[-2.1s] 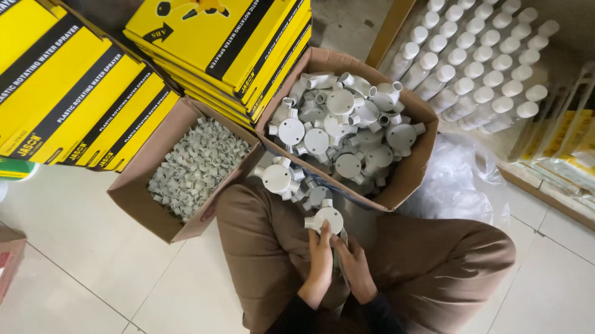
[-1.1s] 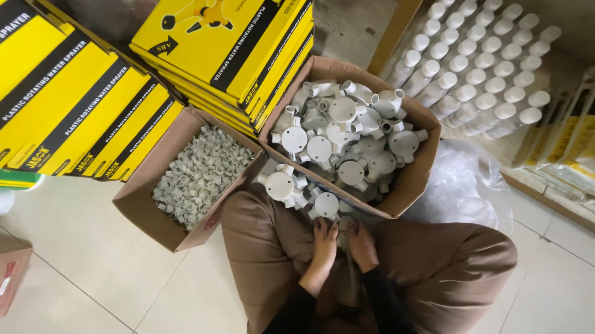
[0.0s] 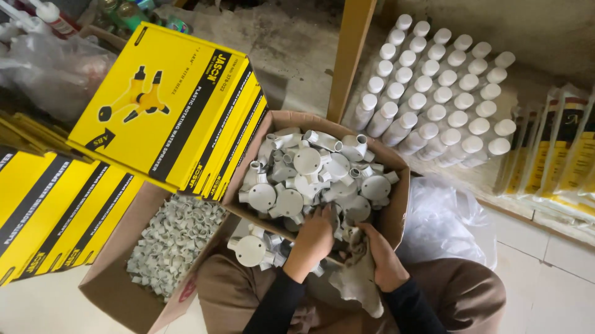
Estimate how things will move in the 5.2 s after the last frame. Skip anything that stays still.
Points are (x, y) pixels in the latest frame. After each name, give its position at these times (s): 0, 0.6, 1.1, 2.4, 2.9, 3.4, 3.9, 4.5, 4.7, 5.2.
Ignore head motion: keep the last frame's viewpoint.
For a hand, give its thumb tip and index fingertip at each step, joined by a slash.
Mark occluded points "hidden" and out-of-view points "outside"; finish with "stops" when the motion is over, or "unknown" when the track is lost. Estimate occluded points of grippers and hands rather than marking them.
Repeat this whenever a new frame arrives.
white round PVC junction box: (331, 215) (337, 221) (349, 333) (321, 332) outside outside outside outside outside outside
grey-beige wiping cloth: (357, 276) (353, 266) outside outside outside outside outside outside outside outside
left hand: (321, 232)/(327, 203) (322, 231)/(332, 201) outside/(349, 287) outside/(300, 303) outside/(307, 331) outside/(308, 326) outside/(304, 329) outside/(302, 331) outside outside/(318, 333)
right hand: (354, 219)/(340, 230) (360, 228)/(357, 215) (401, 326)/(398, 310) outside outside outside outside outside outside outside

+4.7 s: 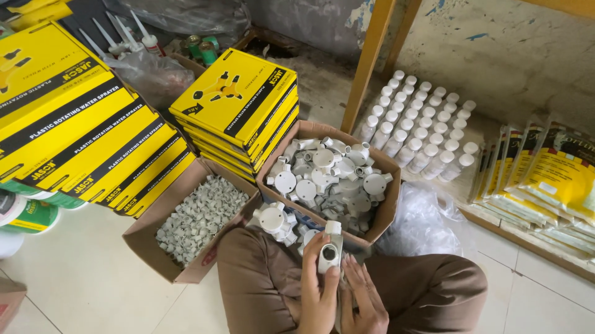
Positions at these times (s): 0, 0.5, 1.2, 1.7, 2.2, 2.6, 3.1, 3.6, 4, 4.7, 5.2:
white round PVC junction box: (330, 251) (335, 258) (331, 252) (333, 252) (326, 261) (325, 246) (318, 252) (327, 263) (322, 258) (324, 260) (334, 265)
grey-beige wiping cloth: (341, 288) (349, 279) (340, 286) (328, 286) (341, 279) (329, 270) (331, 282) (340, 289) (341, 282) (343, 286) (348, 289)
left hand: (333, 265)/(329, 238) (331, 271)/(329, 245) (327, 267)/(326, 241) (314, 260)/(312, 237) (319, 274)/(315, 249) (319, 256)/(315, 235) (311, 260)/(308, 244) (321, 273)/(317, 251) (324, 274)/(313, 249) (323, 273)/(316, 247) (332, 278)/(328, 252)
right hand: (346, 279)/(343, 261) (357, 263)/(358, 243) (347, 271)/(345, 251) (333, 295)/(329, 272) (350, 269)/(360, 248) (334, 273)/(333, 255) (335, 277)/(333, 260) (351, 253)/(347, 237) (346, 284)/(341, 269) (344, 274)/(342, 259) (362, 252)/(358, 246)

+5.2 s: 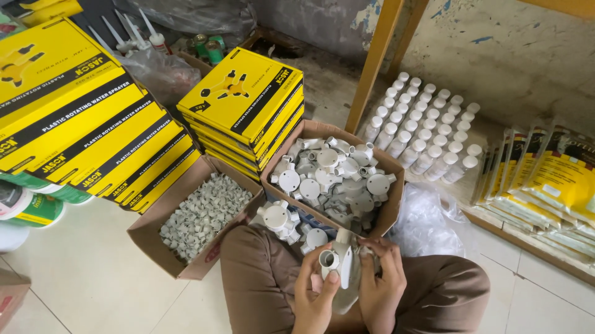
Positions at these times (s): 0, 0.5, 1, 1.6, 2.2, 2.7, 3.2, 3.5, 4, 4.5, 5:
white round PVC junction box: (338, 262) (337, 252) (332, 256) (340, 265) (340, 260) (337, 252) (331, 257) (337, 253) (331, 257) (319, 253) (324, 259)
grey-beige wiping cloth: (351, 286) (341, 282) (347, 281) (353, 292) (347, 297) (340, 288) (347, 276) (342, 287) (347, 280) (349, 293) (340, 291)
left hand: (336, 274)/(332, 249) (331, 265)/(329, 240) (321, 272)/(314, 244) (337, 283)/(330, 254) (330, 270)/(333, 245) (329, 262)/(330, 238) (319, 268)/(316, 241) (330, 264)/(330, 238) (309, 264)/(310, 239) (308, 257)/(308, 236) (313, 261)/(313, 237)
right hand: (366, 249)/(362, 244) (356, 264)/(343, 260) (360, 271)/(349, 266) (375, 257)/(367, 252) (368, 253)/(360, 246) (352, 267)/(343, 261) (361, 263)/(354, 258) (353, 263)/(345, 258) (361, 265)/(355, 258) (368, 298)/(357, 297) (348, 282)/(336, 281)

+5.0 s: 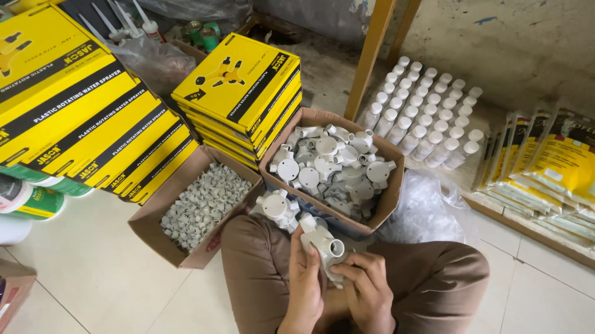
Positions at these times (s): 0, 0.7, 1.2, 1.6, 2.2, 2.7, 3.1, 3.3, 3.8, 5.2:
white round PVC junction box: (322, 246) (321, 248) (330, 249) (351, 254) (342, 266) (325, 254) (318, 253) (313, 253) (316, 249) (315, 245)
grey-beige wiping cloth: (337, 276) (343, 264) (354, 270) (358, 266) (365, 259) (345, 263) (334, 283) (334, 258) (327, 274) (336, 263)
left hand: (311, 248)/(311, 225) (309, 249)/(303, 227) (324, 249)/(314, 228) (335, 252)/(337, 226) (326, 265)/(351, 245) (297, 259)/(325, 239) (317, 268)/(318, 240) (304, 254)/(302, 235) (310, 263)/(319, 240) (318, 252)/(319, 236)
right hand: (346, 268)/(334, 267) (344, 267)/(333, 265) (357, 264)/(350, 263) (367, 261)/(365, 254) (362, 248)/(358, 243) (344, 260)/(340, 253) (337, 238)/(330, 232) (337, 242)/(332, 238) (334, 242)/(321, 239) (337, 263)/(332, 260)

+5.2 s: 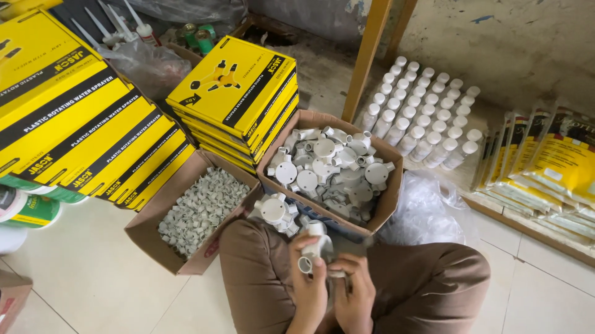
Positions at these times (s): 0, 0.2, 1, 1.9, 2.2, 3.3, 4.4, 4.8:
white round PVC junction box: (315, 251) (325, 264) (327, 266) (336, 275) (326, 264) (329, 269) (321, 266) (327, 263)
grey-beige wiping cloth: (337, 269) (350, 251) (341, 278) (356, 269) (342, 278) (344, 265) (345, 282) (344, 280)
left hand: (319, 259)/(319, 242) (334, 269)/(329, 254) (323, 268)/(328, 256) (314, 277)/(333, 260) (307, 269)/(321, 249) (314, 266)/(332, 254) (323, 258)/(307, 245) (331, 262)/(328, 248)
right hand: (338, 269)/(332, 266) (349, 247)/(345, 241) (351, 257)/(344, 251) (361, 262)/(353, 254) (347, 277)/(338, 269) (350, 261)/(340, 253) (346, 271)/(345, 267) (358, 250)/(353, 249)

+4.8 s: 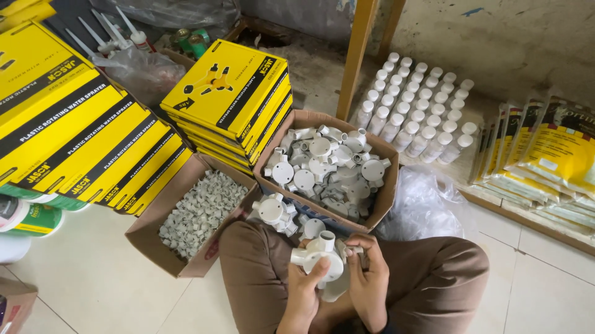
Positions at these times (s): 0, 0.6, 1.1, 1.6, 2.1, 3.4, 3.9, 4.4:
white round PVC junction box: (323, 261) (320, 252) (324, 262) (329, 269) (314, 267) (330, 268) (323, 284) (316, 253)
grey-beige wiping cloth: (339, 276) (338, 275) (347, 267) (352, 256) (331, 288) (344, 273) (332, 263) (333, 258)
left hand: (326, 259)/(324, 246) (322, 249)/(315, 237) (317, 258)/(331, 245) (324, 266)/(338, 263) (290, 258)/(317, 235) (314, 263)/(333, 241) (309, 269)/(296, 225) (317, 257)/(325, 230)
right hand: (352, 247)/(347, 246) (351, 261)/(349, 257) (357, 266)/(352, 262) (364, 255)/(358, 253) (332, 283)/(329, 282) (352, 262)/(342, 248) (340, 267)/(331, 259) (336, 261)/(331, 249)

